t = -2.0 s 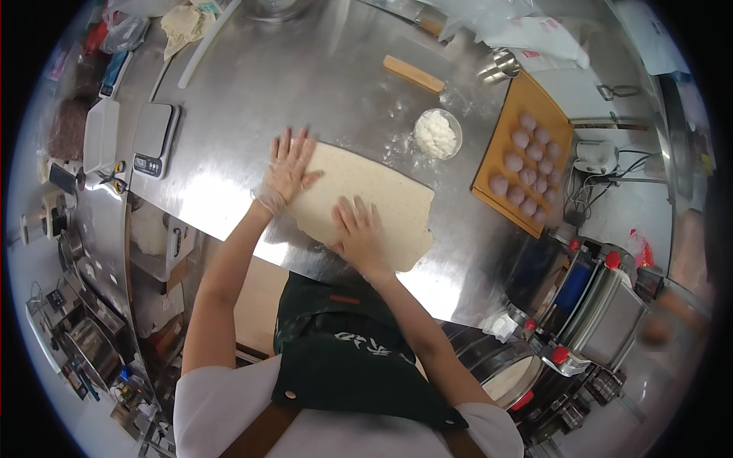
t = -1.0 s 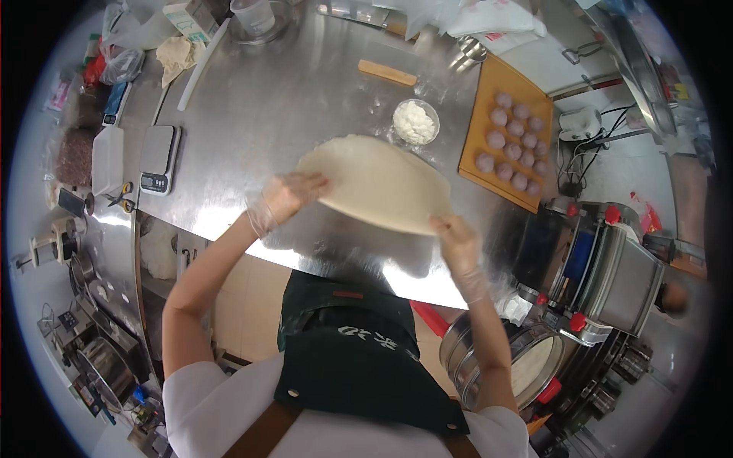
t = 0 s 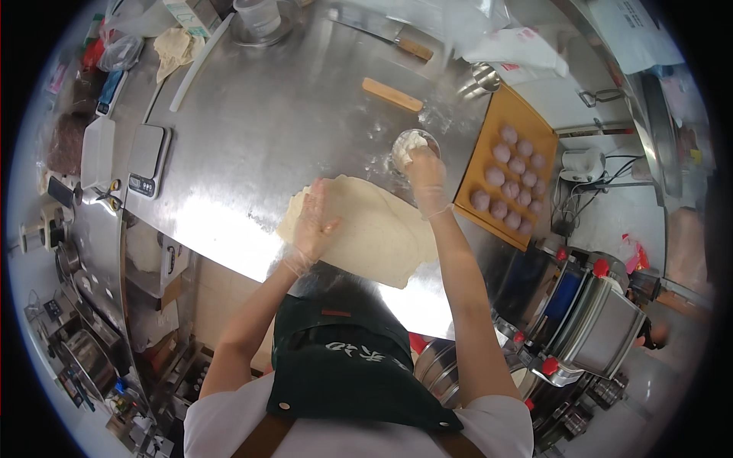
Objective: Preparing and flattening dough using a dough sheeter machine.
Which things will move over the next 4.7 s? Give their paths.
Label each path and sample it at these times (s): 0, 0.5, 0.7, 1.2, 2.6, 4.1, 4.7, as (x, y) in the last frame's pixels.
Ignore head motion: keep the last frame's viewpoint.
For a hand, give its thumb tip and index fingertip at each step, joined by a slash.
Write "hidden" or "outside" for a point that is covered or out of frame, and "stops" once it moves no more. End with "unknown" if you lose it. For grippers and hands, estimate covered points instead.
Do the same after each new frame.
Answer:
pale dough sheet: (361, 229) (361, 229) (361, 229) (373, 229) (376, 234) stops
left hand: (340, 222)/(325, 185) (356, 235)/(334, 199) (403, 284)/(418, 251) (327, 206)/(306, 176) (598, 247)/(579, 254) (578, 251)/(588, 241) (597, 250)/(583, 255)
right hand: (411, 161)/(410, 155) (398, 220)/(392, 210) (417, 194)/(412, 183) (359, 226)/(372, 197) (572, 380)/(575, 376) (575, 362)/(583, 359) (572, 361)/(583, 357)

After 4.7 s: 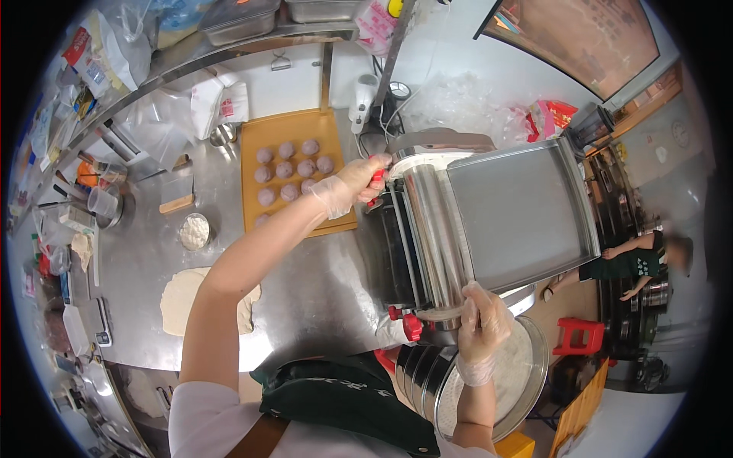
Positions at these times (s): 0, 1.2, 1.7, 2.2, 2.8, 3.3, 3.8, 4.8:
left hand: (389, 158)/(384, 179) (389, 164)/(378, 169) (383, 176)/(379, 155) (379, 174)/(379, 154) (411, 291)/(416, 337) (416, 330)/(401, 307) (423, 322)/(417, 313) (420, 330)/(417, 312)
right hand: (474, 300)/(475, 284) (472, 291)/(475, 283) (472, 293)/(474, 283) (472, 289)/(475, 280) (473, 288)/(476, 281) (474, 287)/(477, 280) (473, 285)/(476, 278) (482, 286)/(481, 277)

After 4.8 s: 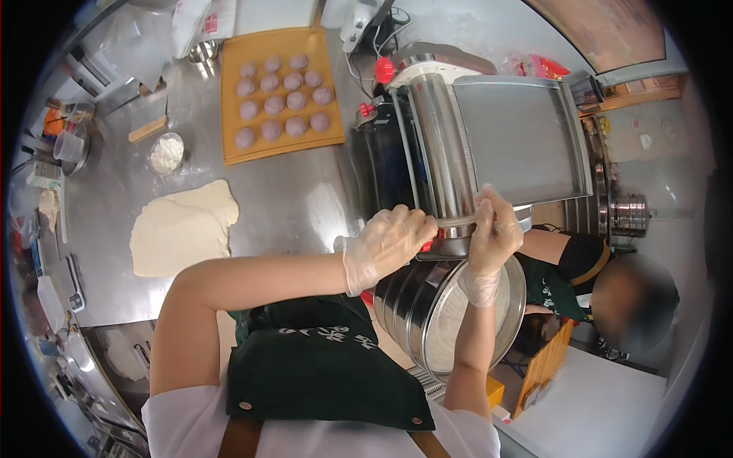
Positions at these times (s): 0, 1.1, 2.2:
left hand: (419, 247)/(418, 225) (439, 255)/(424, 265) (422, 248)/(436, 282)
right hand: (489, 201)/(489, 191) (496, 223)/(499, 214) (504, 244)/(505, 229)

